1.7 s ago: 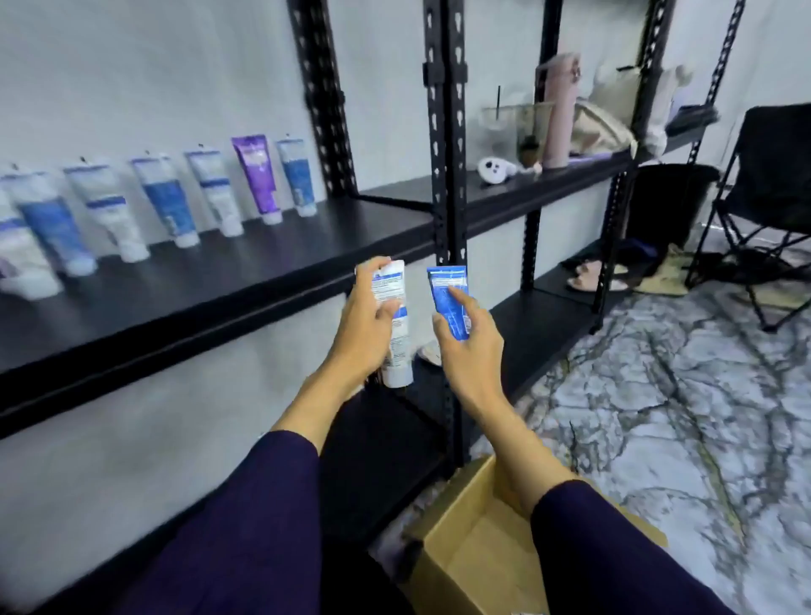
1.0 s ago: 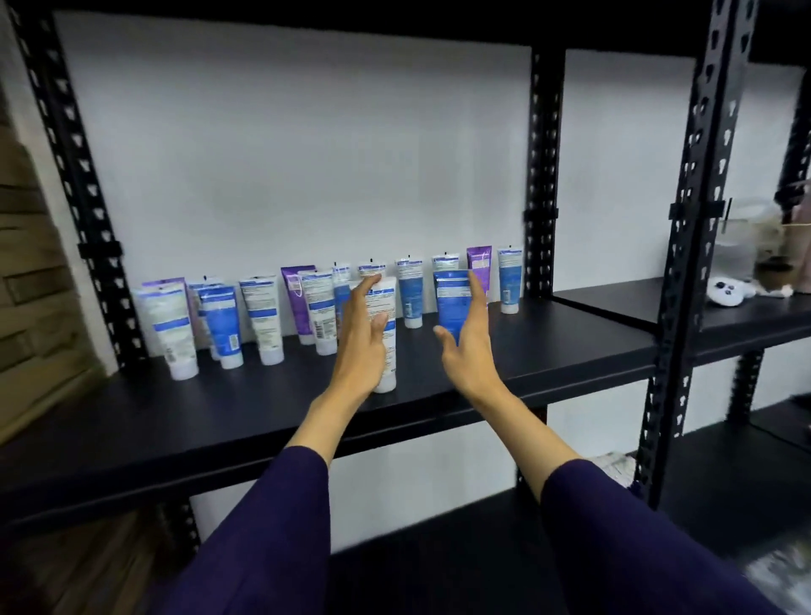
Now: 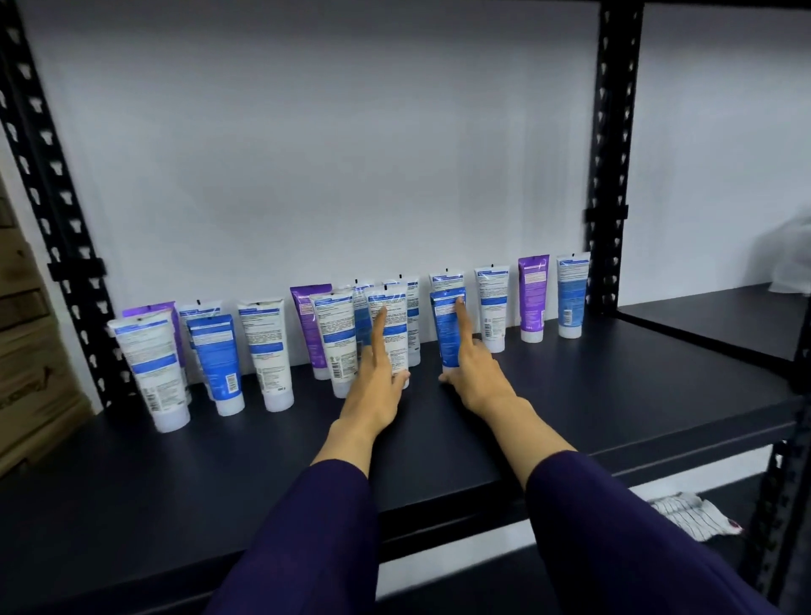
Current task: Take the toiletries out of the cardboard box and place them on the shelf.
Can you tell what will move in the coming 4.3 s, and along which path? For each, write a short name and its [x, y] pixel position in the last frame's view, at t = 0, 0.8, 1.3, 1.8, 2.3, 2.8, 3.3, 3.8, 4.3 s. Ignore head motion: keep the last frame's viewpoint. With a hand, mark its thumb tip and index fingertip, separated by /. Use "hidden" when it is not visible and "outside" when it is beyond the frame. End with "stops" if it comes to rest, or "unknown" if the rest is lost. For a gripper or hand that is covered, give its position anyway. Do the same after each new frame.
left hand: [404, 374]/[382, 306] [399, 372]/[374, 310] [504, 375]/[500, 367] outside outside outside outside outside outside
right hand: [443, 374]/[463, 295] [430, 372]/[442, 297] [557, 375]/[558, 360] outside outside outside outside outside outside

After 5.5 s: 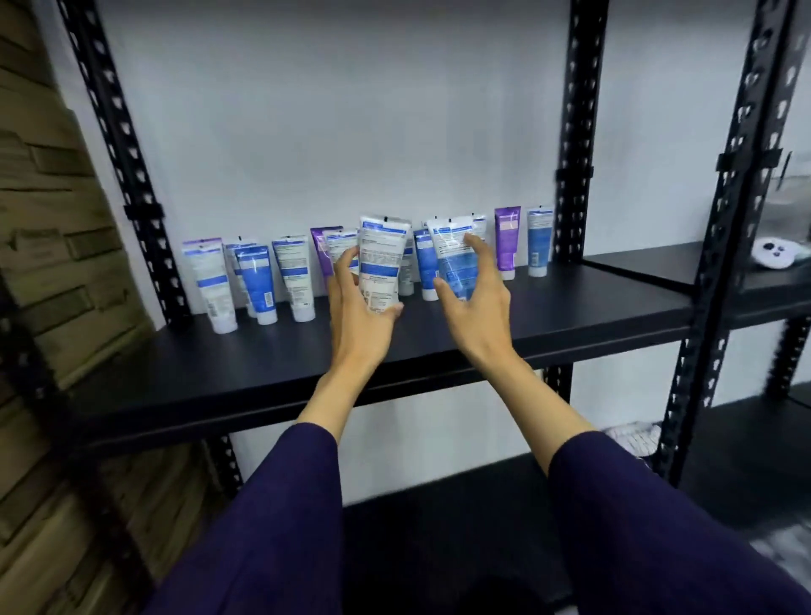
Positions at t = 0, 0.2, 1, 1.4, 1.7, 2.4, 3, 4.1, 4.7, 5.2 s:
white tube with blue stripes: [381, 264] [355, 282] [427, 269] [465, 255] stops
light blue and white tube: [457, 259] [441, 255] [484, 262] [505, 251] [498, 250] [493, 250] [499, 238] stops
left hand: [403, 306]/[360, 244] [390, 320]/[337, 263] [437, 318]/[417, 245] [474, 295]/[455, 235] [473, 290]/[456, 234] [458, 289]/[449, 241] [532, 281]/[526, 279] outside outside outside
right hand: [439, 279]/[465, 235] [423, 274]/[454, 221] [479, 303]/[494, 238] [498, 289]/[520, 230] [493, 286]/[514, 227] [503, 284]/[505, 245] [579, 284]/[580, 278] outside outside outside

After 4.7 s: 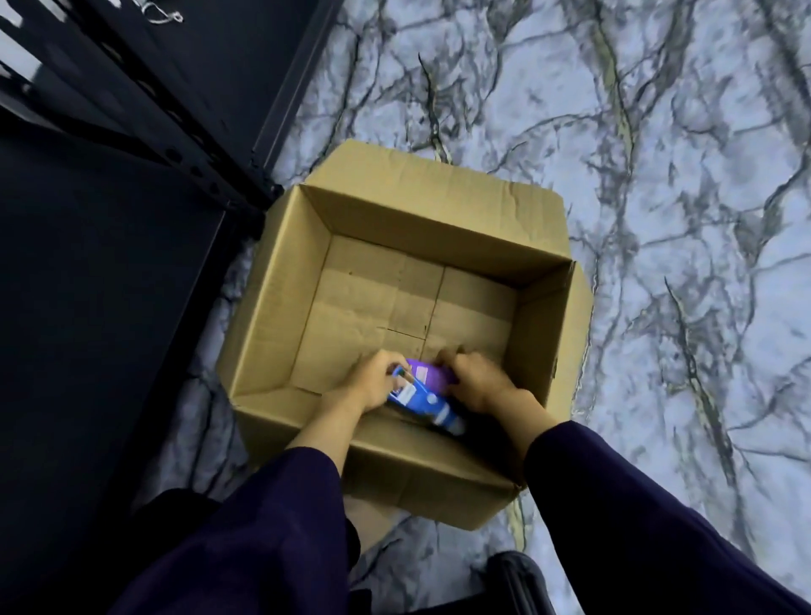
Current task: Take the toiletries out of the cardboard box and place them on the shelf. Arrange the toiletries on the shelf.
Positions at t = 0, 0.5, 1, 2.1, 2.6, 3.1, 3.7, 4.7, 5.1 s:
small blue Safi tube: [423, 401] [360, 325] [375, 325] hidden hidden hidden hidden hidden hidden
purple tube: [435, 378] [431, 352] [431, 344] hidden hidden hidden hidden hidden hidden
left hand: [400, 386]/[411, 380] [392, 315]/[350, 305] [382, 356]/[360, 307] unknown
right hand: [445, 386]/[436, 358] [432, 379]/[439, 324] [427, 369]/[449, 313] unknown

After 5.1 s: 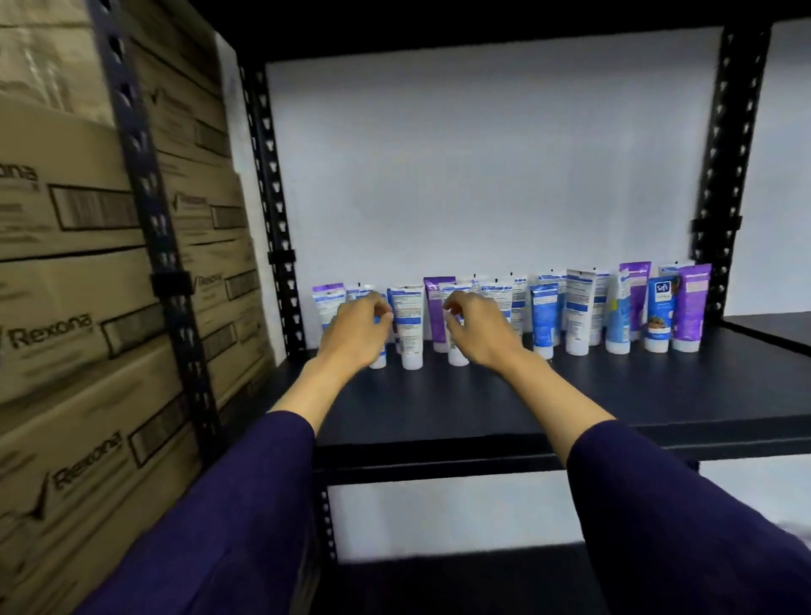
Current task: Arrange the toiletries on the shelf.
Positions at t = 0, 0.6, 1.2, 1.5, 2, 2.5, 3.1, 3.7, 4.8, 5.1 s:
small blue Safi tube: hidden [391, 314] [391, 314] [391, 314] [391, 314] [391, 314] [391, 314] [403, 286] [403, 287] hidden
left hand: [386, 311]/[390, 311] [330, 267]/[334, 264] [321, 291]/[327, 286] [324, 286]/[330, 289] [322, 293]/[329, 290] [328, 288]/[331, 286] [358, 262]/[363, 258] [404, 286]/[413, 281] [404, 287]/[409, 285] [422, 269]/[425, 266]
right hand: [449, 312]/[446, 307] [376, 263]/[371, 257] [362, 281]/[354, 285] [364, 276]/[350, 281] [354, 288]/[351, 286] [360, 285]/[361, 284] [404, 267]/[401, 263] [438, 278]/[434, 274] [431, 278]/[431, 277] [451, 264]/[448, 262]

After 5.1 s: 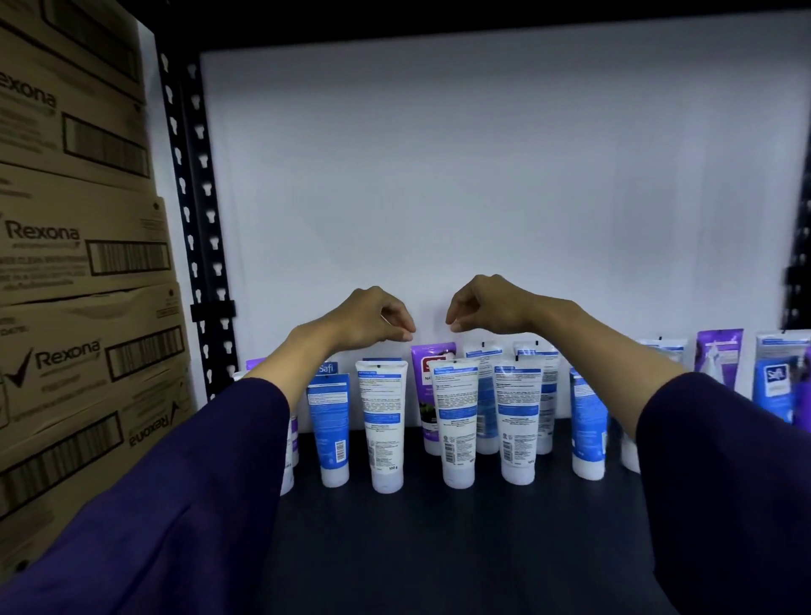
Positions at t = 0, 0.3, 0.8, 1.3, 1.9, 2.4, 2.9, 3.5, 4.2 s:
light blue and white tube: [487, 398] [487, 398] [488, 395] [487, 395] [489, 388] [489, 388] [494, 358] stops
light blue and white tube: hidden [612, 364] [612, 364] [612, 364] [612, 364] [612, 364] [612, 364] [618, 388] [615, 388]
left hand: [410, 334]/[414, 330] [474, 325]/[482, 323] [489, 344]/[507, 343] [519, 333]/[494, 344] [481, 352]/[501, 338] [485, 348]/[504, 339] [557, 320]/[571, 318] [594, 338]/[612, 339] [625, 332]/[598, 342]
right hand: [452, 328]/[448, 324] [531, 334]/[522, 330] [536, 340]/[530, 336] [541, 354]/[530, 350] [533, 347]/[527, 342] [548, 341]/[539, 338] [607, 315]/[594, 310] [642, 336]/[643, 337] [647, 340]/[637, 337]

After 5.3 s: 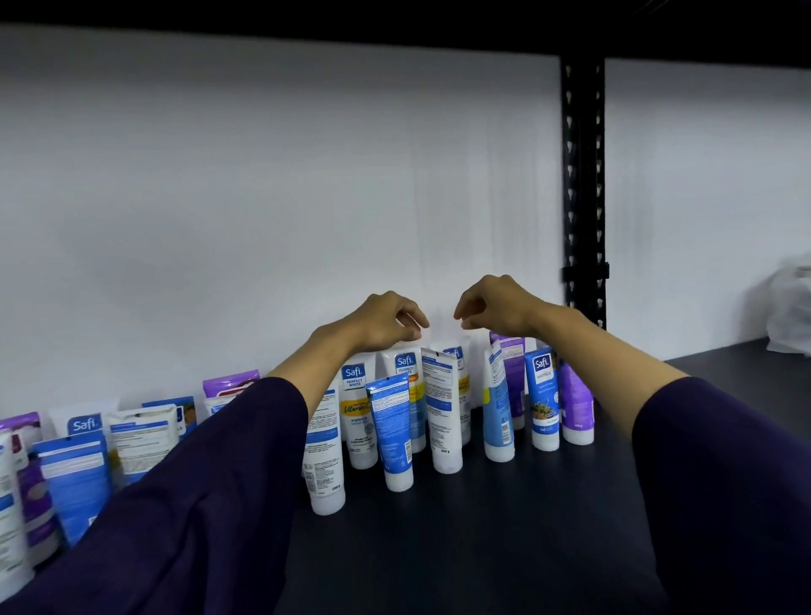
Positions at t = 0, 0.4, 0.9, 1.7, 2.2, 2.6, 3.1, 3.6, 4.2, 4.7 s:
purple tube: [577, 399] [577, 399] [577, 399] [577, 399] [577, 399] [577, 399] [588, 388] [594, 387] [594, 385] [601, 370]
left hand: [418, 334]/[427, 327] [489, 317]/[496, 312] [508, 332]/[516, 326] [521, 327]/[511, 322] [499, 332]/[508, 326] [497, 322]/[505, 313] [541, 346]/[545, 334] [536, 356]/[542, 345] [513, 334]/[518, 325] [464, 354]/[462, 330]
right hand: [464, 323]/[457, 316] [532, 312]/[523, 307] [547, 327]/[546, 326] [547, 331]/[545, 327] [546, 327]/[541, 323] [542, 325]/[534, 323] [571, 336]/[567, 319] [589, 350]/[592, 323] [606, 378]/[604, 354] [550, 392]/[555, 382]

